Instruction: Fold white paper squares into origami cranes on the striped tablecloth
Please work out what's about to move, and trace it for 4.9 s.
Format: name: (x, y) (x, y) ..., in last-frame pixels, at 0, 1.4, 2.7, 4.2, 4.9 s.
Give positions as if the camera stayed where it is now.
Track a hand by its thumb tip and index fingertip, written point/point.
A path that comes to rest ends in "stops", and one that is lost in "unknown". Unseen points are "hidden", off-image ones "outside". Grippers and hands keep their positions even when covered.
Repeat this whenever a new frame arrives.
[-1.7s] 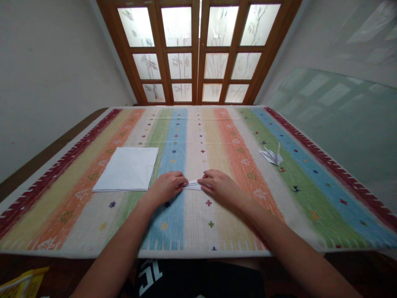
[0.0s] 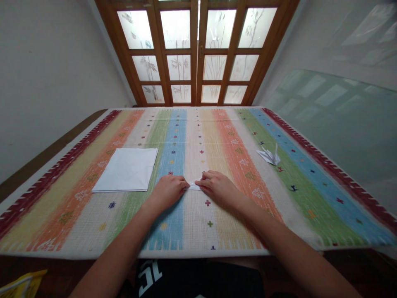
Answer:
white origami crane: (194, 185) (200, 177) stops
left hand: (183, 187)/(187, 190) (197, 183)/(195, 185) (201, 180)/(197, 184) (198, 178)/(198, 179) (202, 180)/(198, 182)
right hand: (200, 186)/(196, 187) (208, 173)/(211, 174) (200, 179)/(204, 177) stops

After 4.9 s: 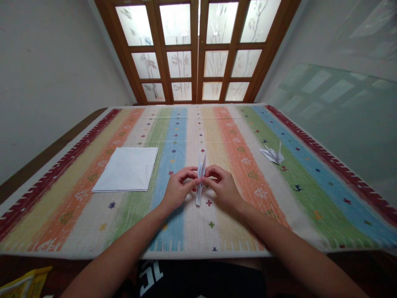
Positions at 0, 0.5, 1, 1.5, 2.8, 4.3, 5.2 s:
left hand: (203, 180)/(199, 181) (203, 178)/(198, 180) (203, 178)/(197, 181) (199, 178)/(199, 180) (196, 176)/(188, 169) (197, 176)/(188, 173) (197, 178)/(195, 174)
right hand: (199, 178)/(203, 179) (199, 177)/(202, 179) (200, 179)/(197, 179) (204, 174)/(202, 180) (200, 178)/(210, 175) (196, 186)/(197, 182) (204, 178)/(197, 178)

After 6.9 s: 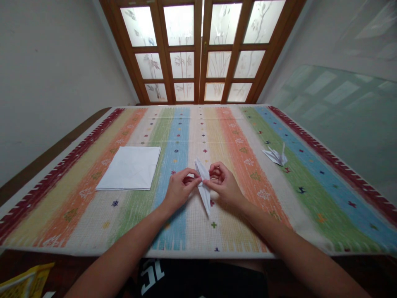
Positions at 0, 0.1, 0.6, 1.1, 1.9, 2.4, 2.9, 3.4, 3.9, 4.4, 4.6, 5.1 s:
white origami crane: (203, 184) (204, 182) (198, 175) (200, 176) (199, 169) (200, 172) (198, 178) (198, 185) (200, 185) (199, 173) stops
left hand: (202, 179)/(198, 180) (201, 178)/(200, 180) (201, 176)/(198, 172) (197, 175)/(199, 173) (201, 178)/(199, 176) (202, 180)/(199, 176) (204, 177)/(196, 171) (204, 179)/(199, 182) (200, 174)/(194, 181) (206, 180)/(199, 182) (204, 179)/(200, 181) (201, 178)/(200, 179)
right hand: (202, 181)/(210, 175) (201, 183)/(209, 179) (206, 182)/(196, 180) (207, 179)/(202, 177) (205, 176)/(203, 177) (203, 177)/(205, 177) (201, 182)/(208, 177) (199, 186)/(203, 184) (200, 185)/(205, 184) (198, 185)/(203, 183) (200, 185)/(204, 182) (204, 179)/(203, 178)

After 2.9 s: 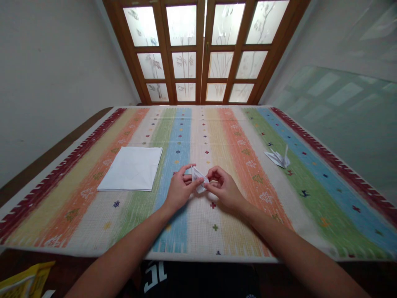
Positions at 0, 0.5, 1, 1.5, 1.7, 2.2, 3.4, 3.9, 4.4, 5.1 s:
left hand: (206, 179)/(198, 172) (206, 181)/(201, 184) (202, 176)/(196, 183) (208, 182)/(201, 184) (206, 181)/(202, 182) (203, 180)/(202, 180) (205, 184)/(201, 182) (207, 186)/(203, 181) (211, 193)/(204, 186) (209, 186)/(198, 189)
right hand: (203, 183)/(210, 179) (201, 187)/(204, 186) (201, 187)/(207, 186) (200, 187)/(205, 185) (202, 186)/(206, 183) (206, 181)/(205, 180) (203, 183)/(206, 182) (208, 177)/(207, 175) (211, 177)/(208, 167) (209, 176)/(211, 176)

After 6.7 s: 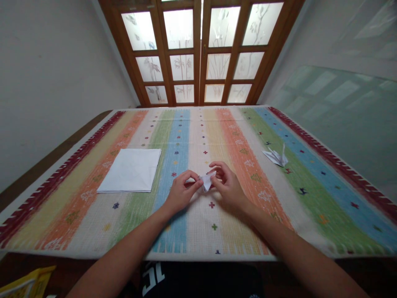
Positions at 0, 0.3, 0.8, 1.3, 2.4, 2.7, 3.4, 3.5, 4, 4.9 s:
white origami crane: (207, 181) (204, 181) (201, 177) (201, 179) (200, 179) (201, 179) (203, 176) (203, 176) (204, 174) (247, 159)
left hand: (204, 180)/(198, 185) (200, 176)/(194, 182) (193, 175)/(189, 170) (198, 177)/(194, 176) (199, 178)/(193, 171) (196, 172)/(189, 175) (197, 175)/(190, 171) (197, 176)/(190, 171) (194, 175)/(192, 170) (185, 170)/(187, 168)
right hand: (208, 177)/(208, 171) (209, 175)/(207, 175) (207, 179)/(207, 169) (206, 176)/(206, 172) (207, 176)/(208, 173) (210, 174)/(211, 170) (214, 171)/(215, 167) (213, 172)/(215, 168) (215, 169)/(215, 166) (252, 150)/(251, 149)

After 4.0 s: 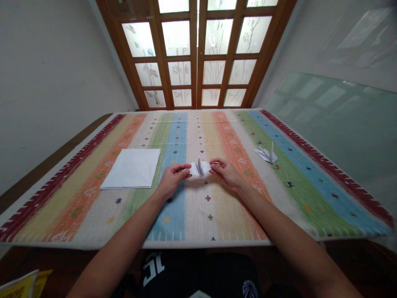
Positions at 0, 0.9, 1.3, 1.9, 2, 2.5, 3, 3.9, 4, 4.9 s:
white origami crane: (200, 169) (237, 154) (274, 158) (271, 167) stops
white paper square: (132, 168) (132, 168) (132, 168) (152, 160) (165, 160) (196, 167) (199, 165) (199, 174) (201, 177) (196, 173)
left hand: (192, 170)/(190, 167) (183, 167)/(184, 166) (162, 170)/(163, 163) (167, 170)/(173, 162) (175, 172)/(182, 164) (194, 184)/(197, 176) (187, 177)/(185, 159) (193, 189)/(198, 184) (193, 193)/(198, 187) (194, 183)/(194, 185)
right hand: (210, 165)/(211, 163) (244, 148)/(243, 147) (287, 150)/(282, 146) (289, 147)/(284, 141) (273, 146)/(266, 140) (216, 177)/(207, 176) (218, 166)/(217, 159) (211, 188)/(208, 183) (212, 190)/(211, 187) (210, 183)/(212, 185)

